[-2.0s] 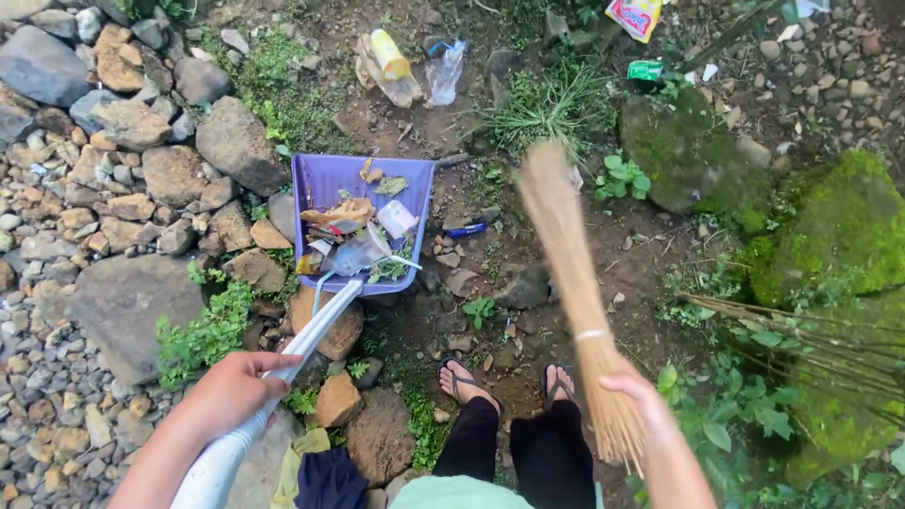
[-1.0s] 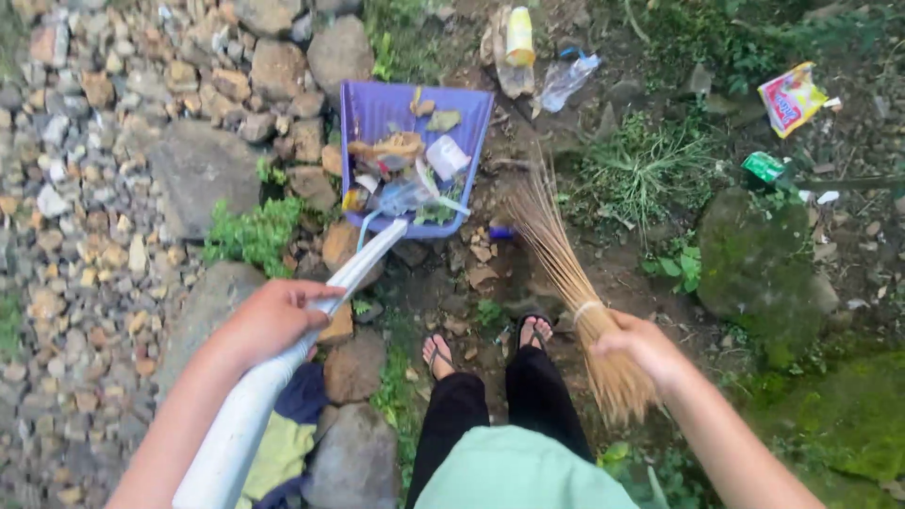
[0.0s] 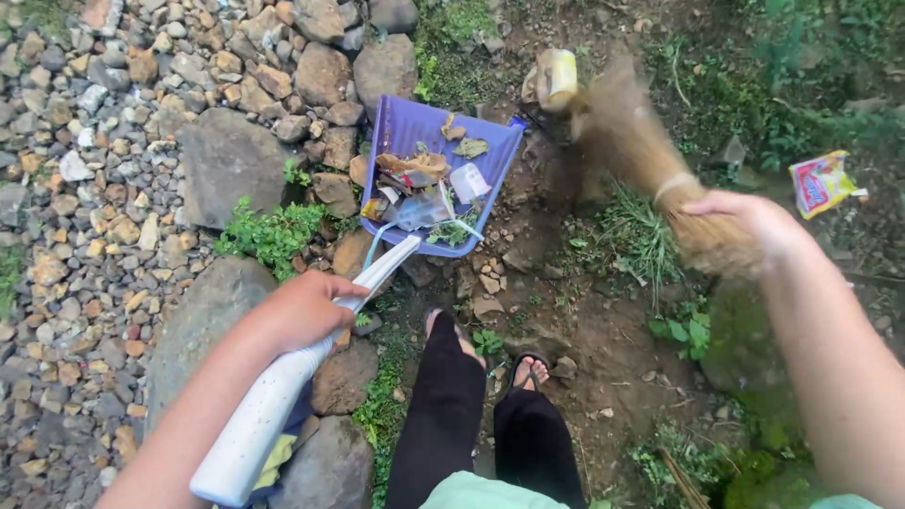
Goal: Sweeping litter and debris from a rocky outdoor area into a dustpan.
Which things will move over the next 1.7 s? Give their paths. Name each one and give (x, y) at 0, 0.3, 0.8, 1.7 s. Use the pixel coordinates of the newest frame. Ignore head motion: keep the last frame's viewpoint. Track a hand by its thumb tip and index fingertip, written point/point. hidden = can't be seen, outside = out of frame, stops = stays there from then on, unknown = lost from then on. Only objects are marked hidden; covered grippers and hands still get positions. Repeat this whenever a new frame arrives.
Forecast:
purple dustpan with white handle: (438, 180) (409, 145) (430, 144) outside
straw stick broom: (662, 173) (605, 175) (646, 15) outside
yellow and white plastic container: (560, 76) outside outside outside
crushed clear plastic bottle: (654, 30) outside outside outside
crumpled brown plastic bag: (539, 88) (534, 65) outside outside
left hand: (352, 323)/(371, 297) (327, 316)/(347, 298) (348, 301)/(367, 292) outside
right hand: (692, 206)/(681, 230) (655, 191)/(641, 214) (688, 62)/(665, 66) (811, 52)/(785, 58)

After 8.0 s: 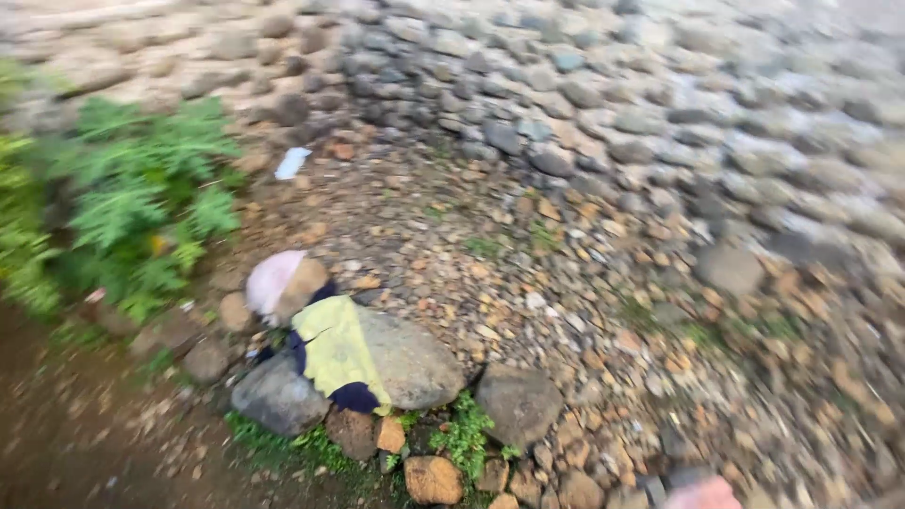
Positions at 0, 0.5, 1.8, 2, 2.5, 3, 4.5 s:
purple dustpan with white handle: hidden outside (699, 500) (696, 472) (610, 214) (478, 148) (292, 115)
straw stick broom: hidden outside outside outside (697, 277) (567, 165) (343, 99)
left hand: (684, 508)/(682, 485) outside unknown
right hand: (858, 481)/(795, 458) outside outside outside (704, 304)/(696, 313) (585, 180)/(584, 190) (354, 101)/(357, 106)

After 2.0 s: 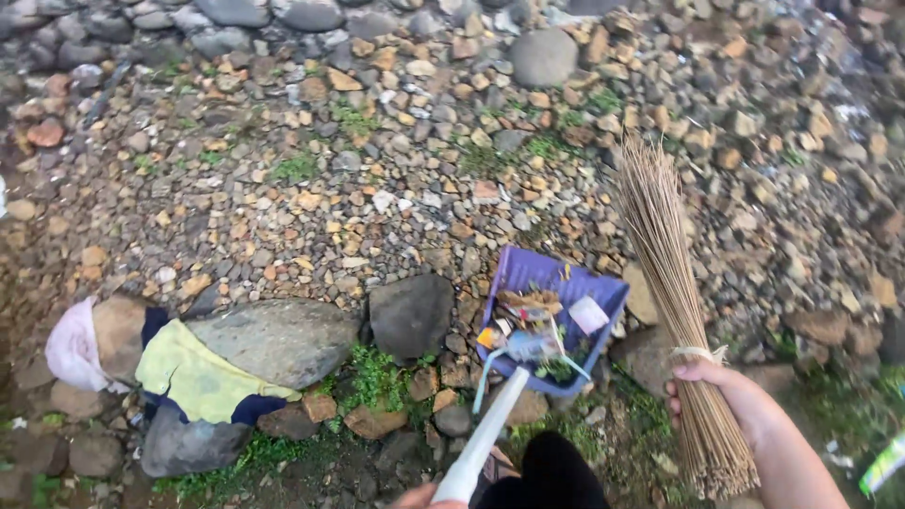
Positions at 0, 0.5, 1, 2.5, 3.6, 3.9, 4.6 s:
purple dustpan with white handle: (549, 322) (342, 98) (122, 82) outside outside outside outside
straw stick broom: (679, 311) (481, 121) (277, 38) outside outside outside outside
left hand: (454, 480)/(455, 481) (345, 235)/(349, 247) (192, 157)/(207, 172) outside outside outside outside
right hand: (681, 371)/(675, 370) (495, 154)/(496, 164) (306, 52)/(316, 66) outside outside outside outside

